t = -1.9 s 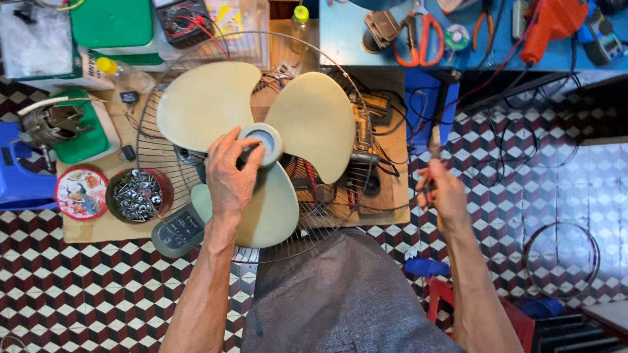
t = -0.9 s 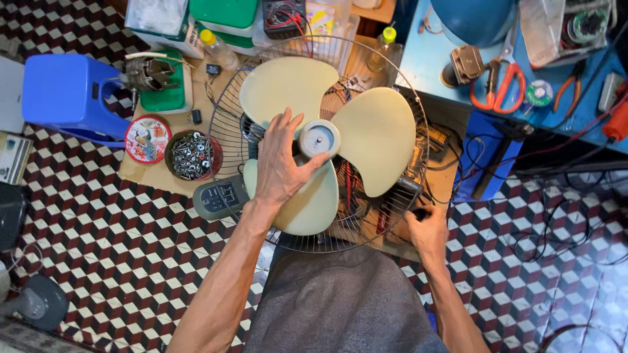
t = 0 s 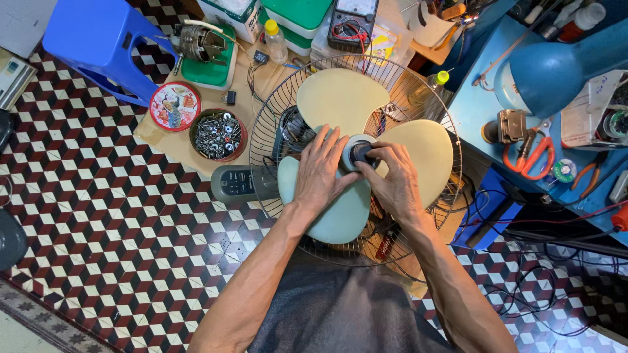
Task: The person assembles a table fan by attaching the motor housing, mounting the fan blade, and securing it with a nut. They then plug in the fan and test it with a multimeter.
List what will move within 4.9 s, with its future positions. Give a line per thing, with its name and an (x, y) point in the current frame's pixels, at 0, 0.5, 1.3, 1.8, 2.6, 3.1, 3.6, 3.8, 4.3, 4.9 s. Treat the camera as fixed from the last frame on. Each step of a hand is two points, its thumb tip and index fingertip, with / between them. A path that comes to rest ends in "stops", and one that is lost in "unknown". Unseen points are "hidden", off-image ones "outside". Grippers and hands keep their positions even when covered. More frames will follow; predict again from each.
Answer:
right hand: (359, 167)/(369, 155) (364, 170)/(362, 141) (355, 163)/(366, 135) (353, 166)/(361, 130) (356, 158)/(368, 132) (357, 163)/(372, 143) (359, 151)/(364, 139) (372, 139)/(372, 122) (354, 154)/(376, 145) (362, 171)/(360, 145)

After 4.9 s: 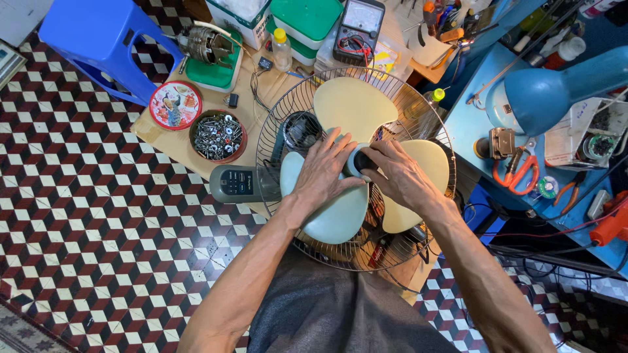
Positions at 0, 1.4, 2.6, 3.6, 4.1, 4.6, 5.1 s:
left hand: (362, 187)/(354, 142) (364, 188)/(342, 145) (365, 195)/(342, 145) (361, 198)/(345, 146) (357, 201)/(347, 146) (368, 183)/(339, 146) (366, 193)/(342, 148)
right hand: (364, 175)/(363, 150) (358, 165)/(380, 150) (356, 169)/(372, 151) (359, 176)/(371, 154) (360, 177)/(372, 157) (357, 169)/(374, 151) (355, 169)/(376, 158)

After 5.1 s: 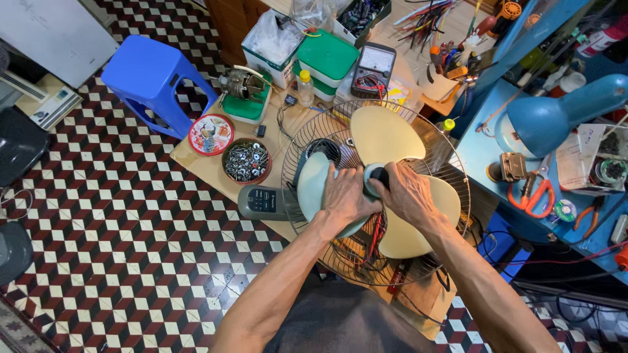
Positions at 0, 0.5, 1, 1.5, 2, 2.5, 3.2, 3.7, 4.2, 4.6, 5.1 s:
table fan with wire guard: (368, 198) (364, 191) (370, 199) (361, 192) (362, 188) (361, 197) (372, 214) (370, 196) (362, 140) (366, 141) (359, 136)
pale green fan blade: (377, 179) (374, 177) (381, 182) (375, 172) (382, 171) (385, 184) (403, 202) (400, 176) (377, 113) (380, 108) (367, 100)
black blade nut: (380, 177) (369, 99) stops
left hand: (381, 207)/(359, 167) (285, 135)/(278, 135) (273, 194)/(266, 179) (263, 206)/(263, 212) (284, 132)/(291, 138) (308, 137)/(319, 140) (316, 176)/(328, 169) (284, 191)/(301, 172) (316, 187)/(315, 162) (322, 178)/(318, 158) (319, 174)/(310, 156)
right hand: (372, 183)/(390, 175) (485, 229)/(502, 228) (397, 283)/(397, 279) (391, 268)/(401, 266) (421, 263)/(422, 252) (276, 250)/(275, 252) (303, 273)/(296, 276) (336, 279)/(332, 285) (391, 221)/(390, 224) (395, 222)/(406, 220) (408, 220)/(423, 220)

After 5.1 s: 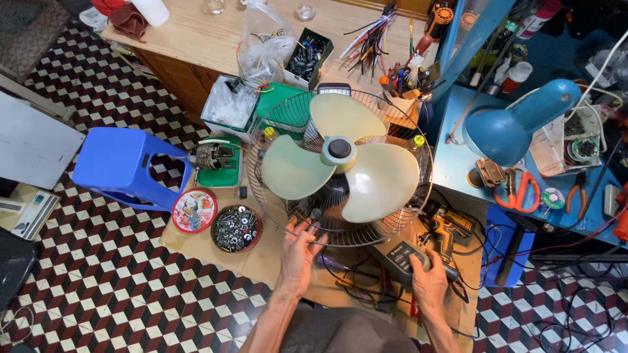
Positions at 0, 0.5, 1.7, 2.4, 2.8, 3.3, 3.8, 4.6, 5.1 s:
table fan with wire guard: (341, 186) (341, 188) (326, 167) stops
pale green fan blade: (339, 153) (334, 160) (317, 138) stops
power cord with white plug: (378, 297) (378, 297) (397, 305) (449, 338) (443, 334) (431, 327) (418, 329) (485, 339) outside
left hand: (311, 237)/(298, 217) (298, 243)/(298, 230) (355, 291)/(351, 299) (454, 329)/(459, 316) (424, 314)/(417, 300) (405, 323)/(409, 299) (413, 324)/(418, 319) (428, 328)/(427, 323) (420, 289)/(416, 283)
right hand: (414, 256)/(429, 250) (414, 260)/(435, 260) (433, 343)/(424, 338) (503, 352)/(477, 348) outside outside (443, 336)/(433, 337) (602, 342)/(580, 329) outside

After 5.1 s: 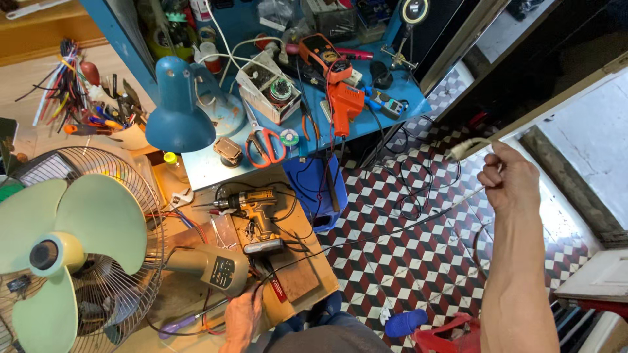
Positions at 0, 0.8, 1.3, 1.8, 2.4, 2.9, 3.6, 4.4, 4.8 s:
power cord with white plug: (402, 228) (368, 167) (382, 151) (352, 126) (361, 125) (363, 131) (370, 117) stops
blue clamp meter: (386, 103) (386, 103) (386, 103) (386, 103) (386, 103) (386, 103) (386, 103) (364, 110) (363, 109)
left hand: (261, 289)/(259, 283) (252, 257)/(229, 255) (373, 153)/(368, 146) (366, 175)/(357, 169) (368, 171)/(358, 165) (370, 181)/(359, 174) (406, 143)/(394, 140) (400, 101)/(371, 92) (398, 106)/(371, 94)
right hand: (496, 143)/(493, 144) (386, 94)/(386, 98) (372, 100)/(370, 99) (349, 49)/(347, 45) (348, 59)/(345, 58) (347, 59)/(346, 52) (407, 90)/(406, 88) (384, 89)/(377, 82) (382, 89)/(381, 83)

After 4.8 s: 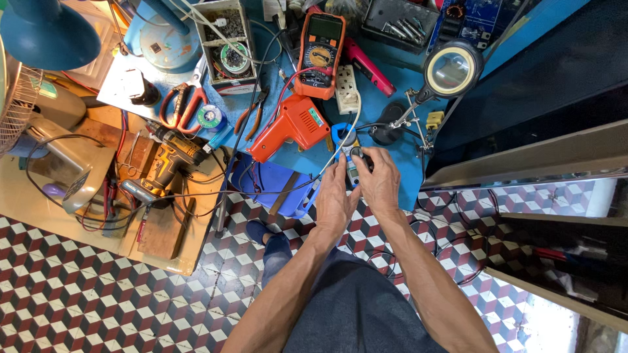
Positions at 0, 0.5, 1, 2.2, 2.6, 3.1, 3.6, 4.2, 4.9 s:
left hand: (361, 188)/(340, 153) (361, 191)/(342, 152) (361, 187)/(340, 151) (362, 188)/(338, 153) (363, 186)/(336, 154) (362, 185)/(335, 153) (362, 186)/(336, 154) (344, 202)/(331, 172) (237, 230)/(258, 216)
right hand: (354, 158)/(363, 151) (352, 155)/(370, 156) (350, 153)/(364, 153) (350, 160)/(366, 151) (381, 165)/(376, 159) (380, 165)/(374, 159) (382, 165)/(375, 159) (384, 164)/(376, 157) (253, 247)/(238, 223)

